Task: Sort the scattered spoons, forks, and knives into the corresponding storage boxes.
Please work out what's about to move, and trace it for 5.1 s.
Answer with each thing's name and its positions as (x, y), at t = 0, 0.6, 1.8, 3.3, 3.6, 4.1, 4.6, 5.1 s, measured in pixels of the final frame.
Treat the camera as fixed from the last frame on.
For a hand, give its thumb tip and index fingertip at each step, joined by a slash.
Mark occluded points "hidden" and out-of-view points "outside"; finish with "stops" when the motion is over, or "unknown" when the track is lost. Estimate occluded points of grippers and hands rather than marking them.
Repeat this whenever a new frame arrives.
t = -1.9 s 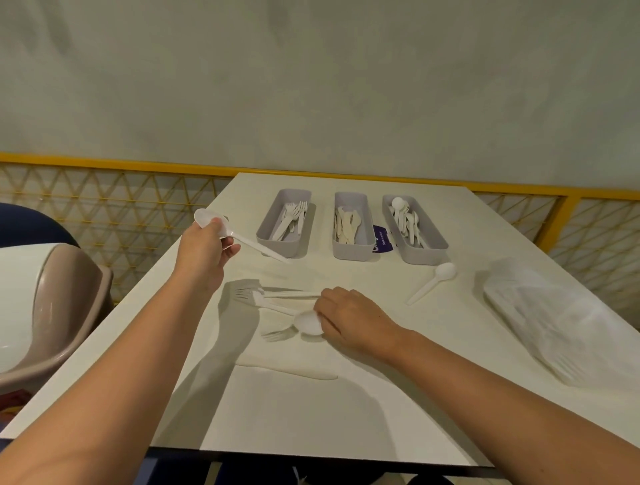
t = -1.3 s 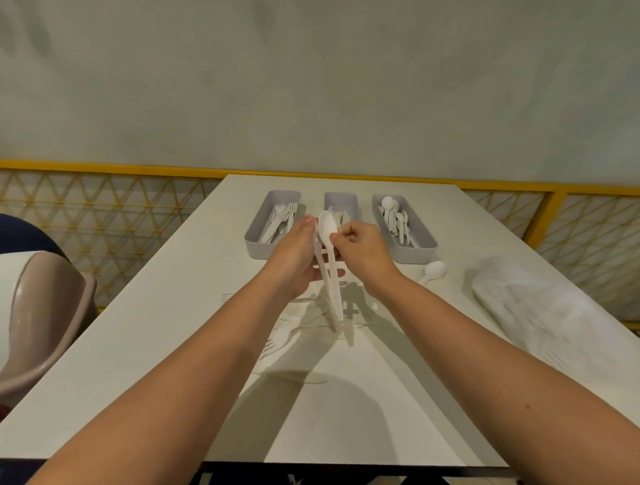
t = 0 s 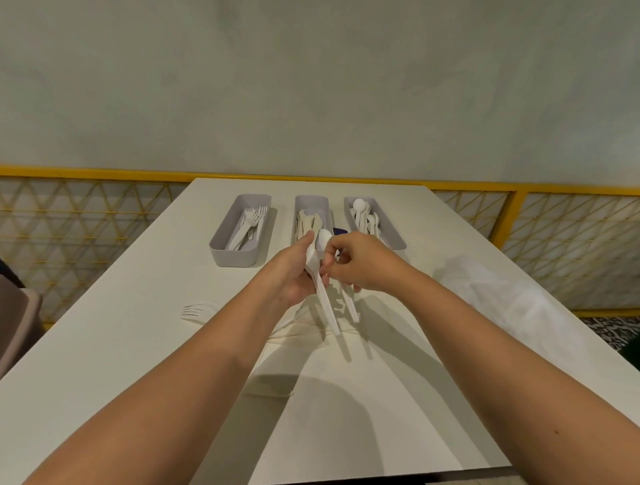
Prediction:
white plastic spoon: (322, 288) (328, 249) (372, 221) hidden hidden hidden hidden hidden
white plastic spoon: (321, 286) (328, 249) (372, 221) hidden hidden hidden hidden hidden
white plastic spoon: (338, 275) (329, 245) (371, 217) hidden hidden hidden hidden hidden
cream plastic knife: hidden hidden hidden (294, 310) (301, 317) (320, 254) (309, 301) (308, 300)
cream plastic knife: hidden hidden hidden (307, 334) (307, 334) (307, 334) (313, 322) (314, 329)
cream plastic knife: (338, 329) (338, 329) (338, 329) (337, 326) (338, 320) (346, 319) (347, 321) (352, 306)
left hand: (313, 233)/(333, 250) (315, 229)/(326, 221) (362, 245)/(366, 243) (298, 310)/(301, 305) (297, 308)/(301, 302) (306, 270)/(316, 279) (288, 327)/(293, 322) (296, 321)/(298, 317)
right hand: (331, 264)/(326, 269) (326, 244)/(332, 244) (364, 231)/(358, 231) (345, 332)/(346, 324) (357, 319)/(360, 317) (333, 242)/(331, 219) (345, 322)/(352, 318) (352, 309)/(349, 308)

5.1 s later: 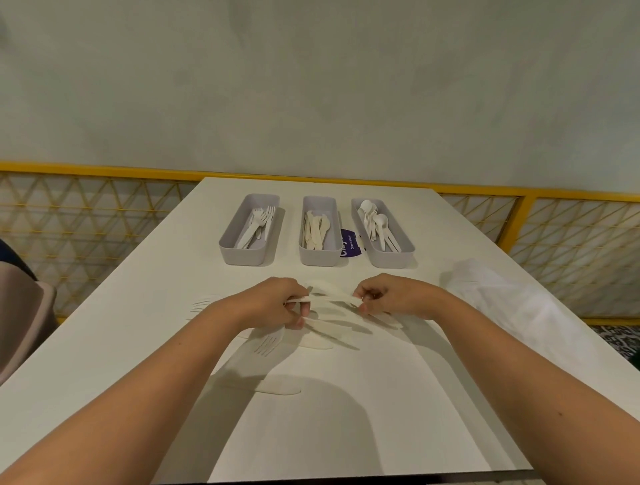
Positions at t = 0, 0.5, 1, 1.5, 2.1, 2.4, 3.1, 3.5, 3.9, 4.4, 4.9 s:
cream plastic knife: (316, 299) (285, 222) (279, 225) (289, 223) (330, 209) (327, 223) hidden hidden hidden hidden hidden
cream plastic knife: (322, 328) (305, 249) (297, 250) (303, 233) (333, 207) (328, 221) hidden hidden hidden hidden hidden
cream plastic knife: (360, 306) (339, 246) (307, 247) (311, 231) (338, 205) (331, 220) hidden hidden hidden hidden hidden
white plastic fork: (272, 336) (272, 336) (272, 336) (272, 336) (272, 336) (272, 336) (272, 336) (272, 336) (267, 326) (257, 290) (238, 291)
white plastic fork: (208, 312) (208, 312) (208, 312) (208, 312) (208, 312) (208, 312) (208, 312) (208, 312) (208, 312) (241, 321) (234, 312)
white plastic fork: (217, 300) (217, 300) (217, 300) (217, 300) (217, 300) (217, 300) (217, 300) (217, 300) (217, 300) (230, 302) (226, 302)
left hand: (304, 320)/(306, 316) (307, 243)/(317, 245) (300, 233)/(322, 242) (303, 219)/(331, 234) (310, 225)/(309, 223) (308, 244)/(308, 239) (306, 244)/(308, 231) (259, 253)/(264, 252) (219, 302)/(225, 284) (215, 315)/(217, 297) (210, 309)/(214, 288)
right hand: (359, 309)/(356, 308) (337, 262)/(338, 258) (301, 256)/(305, 259) (307, 235)/(298, 248) (334, 208)/(328, 212) (333, 231)/(328, 230) (325, 225)/(324, 226) (283, 258)/(288, 259) (266, 303)/(242, 310) (269, 292)/(273, 286) (234, 314)/(240, 293)

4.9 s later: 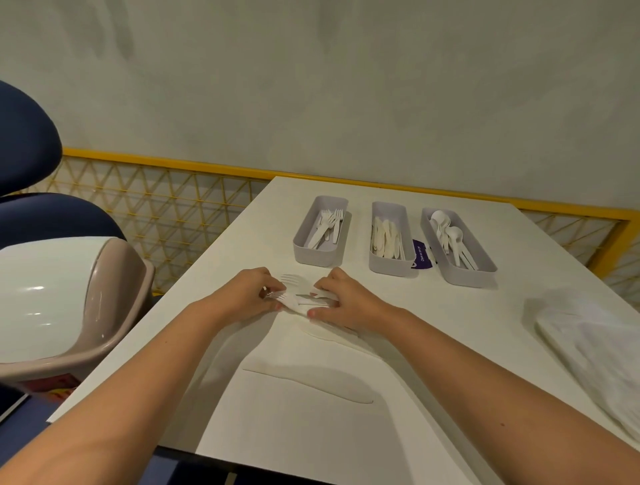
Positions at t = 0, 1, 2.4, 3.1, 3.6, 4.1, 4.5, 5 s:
white plastic fork: (312, 290) (319, 274) (323, 230) (316, 228) hidden hidden hidden hidden
white plastic fork: (308, 310) (319, 276) (312, 213) (301, 213) hidden hidden hidden hidden
white plastic fork: (305, 300) (319, 274) (314, 216) (304, 216) hidden hidden hidden hidden
cream plastic knife: (310, 381) (310, 381) (310, 381) (310, 381) (310, 381) (307, 378) (333, 350) (362, 290)
cream plastic knife: (345, 340) (345, 340) (345, 340) (345, 340) (345, 340) (358, 349) (355, 335) (369, 296)
left hand: (283, 304)/(286, 284) (291, 259)/(300, 258) (296, 238)/(299, 228) (293, 236)/(293, 233) (291, 316)/(289, 320) (283, 372)/(283, 359) (300, 341)/(300, 331) (347, 277)/(346, 264)
right hand: (307, 313)/(311, 292) (310, 280)/(322, 295) (322, 220)/(318, 221) (322, 217)/(321, 229) (332, 302)/(340, 309) (347, 345)/(353, 340) (354, 338)/(358, 334) (363, 284)/(356, 300)

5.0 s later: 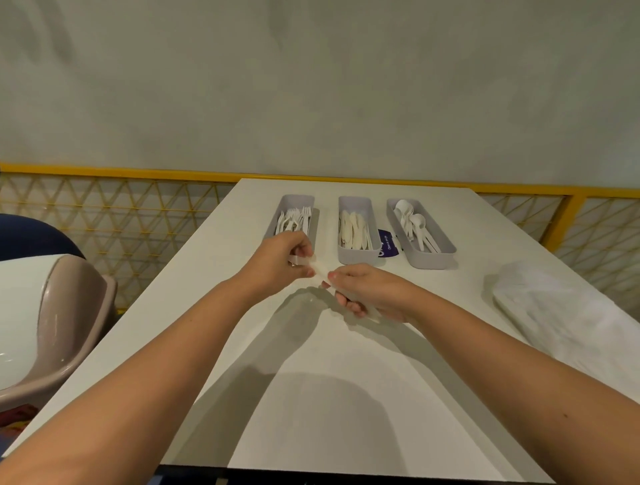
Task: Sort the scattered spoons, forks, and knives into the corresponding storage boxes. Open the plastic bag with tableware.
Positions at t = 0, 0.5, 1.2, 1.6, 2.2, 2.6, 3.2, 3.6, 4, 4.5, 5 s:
cream plastic knife: (331, 282) (373, 236) (361, 228) (360, 231) hidden hidden hidden hidden hidden hidden hidden
cream plastic knife: (338, 287) (375, 236) (361, 229) (363, 231) hidden hidden hidden hidden hidden hidden hidden
white plastic bag of tableware: (565, 320) (565, 320) (565, 320) (565, 320) (565, 320) (569, 331) (480, 332) (399, 325) (378, 320) (378, 302) (380, 284)
left hand: (315, 271)/(312, 258) (341, 230)/(339, 210) (343, 237)/(341, 227) (343, 238)/(341, 228) (411, 227)/(413, 212) (498, 269)/(486, 226) (455, 269)/(455, 261) (384, 268)/(388, 269) (364, 294)/(371, 284) (366, 267)/(374, 236) (367, 246)/(373, 233)
right hand: (330, 276)/(326, 293) (372, 237)/(363, 232) (363, 223)/(359, 208) (361, 220)/(355, 215) (428, 246)/(426, 237) (507, 300)/(537, 251) (451, 348)/(447, 282) (376, 335)/(387, 251) (364, 303)/(366, 247) (376, 268)/(373, 263) (397, 226)/(388, 219)

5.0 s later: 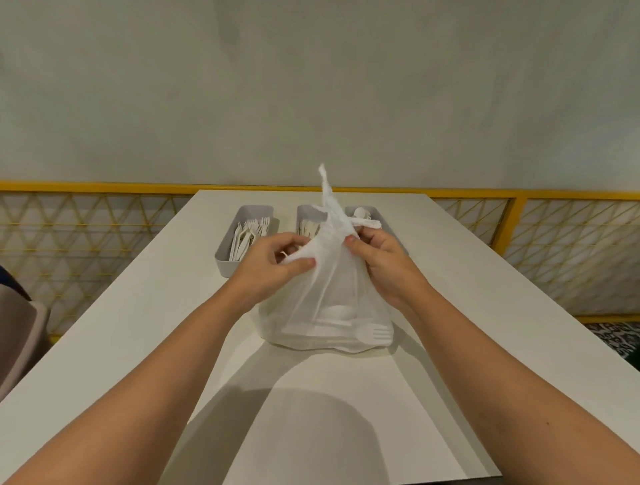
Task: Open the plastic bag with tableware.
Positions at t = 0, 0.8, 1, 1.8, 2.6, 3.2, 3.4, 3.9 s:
white plastic bag of tableware: (325, 295) (323, 302) (324, 302) (324, 306) (326, 319) (317, 321) (318, 321) (316, 317)
left hand: (314, 257)/(319, 243) (321, 238)/(305, 225) (308, 237)/(296, 233) (250, 254)/(262, 249) (273, 306)/(281, 304) (258, 286)/(258, 288) (273, 289)/(265, 274) (246, 286)/(257, 284)
right hand: (343, 235)/(333, 229) (334, 244)/(339, 234) (358, 246)/(356, 246) (385, 253)/(388, 257) (394, 280)/(382, 279) (365, 310)/(363, 272) (397, 292)/(385, 279) (396, 292)/(384, 273)

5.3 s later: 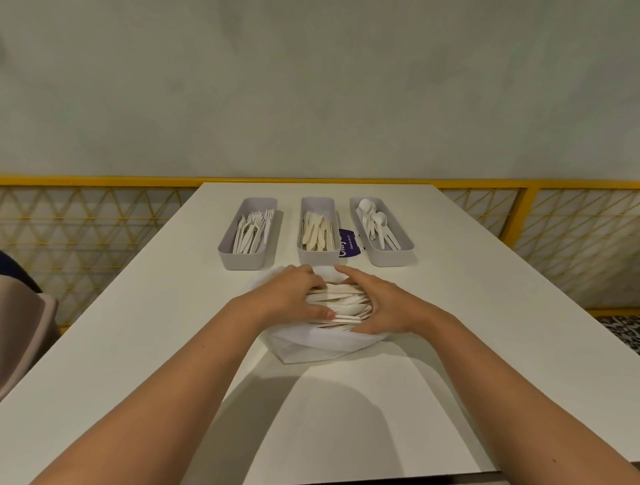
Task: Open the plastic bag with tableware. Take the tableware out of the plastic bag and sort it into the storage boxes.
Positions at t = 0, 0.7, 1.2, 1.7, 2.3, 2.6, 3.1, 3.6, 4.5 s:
bunch of white plastic cutlery: hidden (334, 296) (336, 284) (307, 220) (263, 198) (266, 200) (257, 204) (258, 210) (252, 217)
cream plastic knife: hidden hidden hidden (337, 209) (268, 153) (272, 170) (287, 158) (305, 145) (306, 224)
cream plastic knife: hidden hidden hidden (319, 205) (259, 166) (268, 181) (256, 177) (283, 163) (305, 224)
left hand: (335, 312)/(330, 285) (329, 307)/(326, 294) (332, 297)/(329, 298) (315, 219)/(324, 214) (270, 173)/(281, 176) (276, 175)/(290, 173) (267, 177)/(275, 180) (260, 188)/(272, 192) (256, 194)/(259, 192)
right hand: (343, 332)/(334, 264) (359, 324)/(346, 275) (362, 311)/(356, 249) (350, 262)/(347, 232) (287, 173)/(280, 173) (273, 166)/(275, 175) (281, 157)/(276, 162) (298, 141)/(293, 147) (290, 190)/(287, 186)

